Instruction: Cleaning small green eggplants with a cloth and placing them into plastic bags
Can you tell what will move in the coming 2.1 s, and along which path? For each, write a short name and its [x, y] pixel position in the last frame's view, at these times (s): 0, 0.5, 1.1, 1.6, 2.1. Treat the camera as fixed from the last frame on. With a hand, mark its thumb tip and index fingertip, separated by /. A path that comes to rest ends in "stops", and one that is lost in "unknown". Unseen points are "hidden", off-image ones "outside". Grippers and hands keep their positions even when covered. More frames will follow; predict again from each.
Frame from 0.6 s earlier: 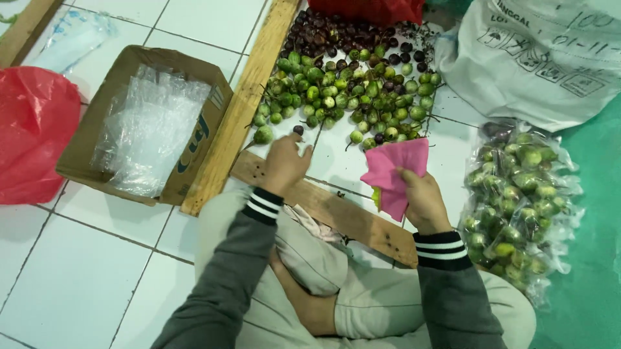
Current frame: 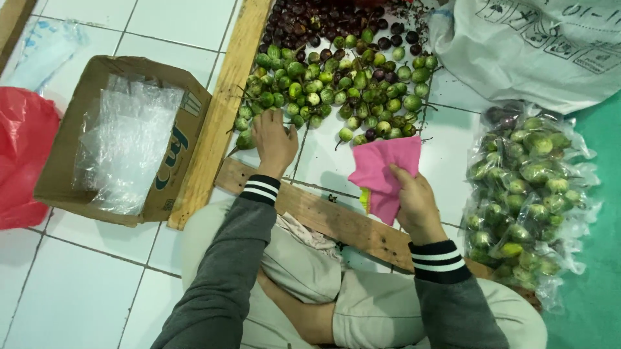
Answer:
pink cloth: [384, 174] [433, 167] [421, 166] [414, 164] [415, 163]
left hand: [291, 127]/[281, 114] [334, 158]/[334, 148] [347, 142]/[343, 124] [356, 126]/[356, 116] [357, 115]/[355, 103]
right hand: [390, 168]/[390, 165] [443, 162]/[444, 157] [431, 162]/[431, 156] [423, 160]/[422, 158] [423, 158]/[423, 158]

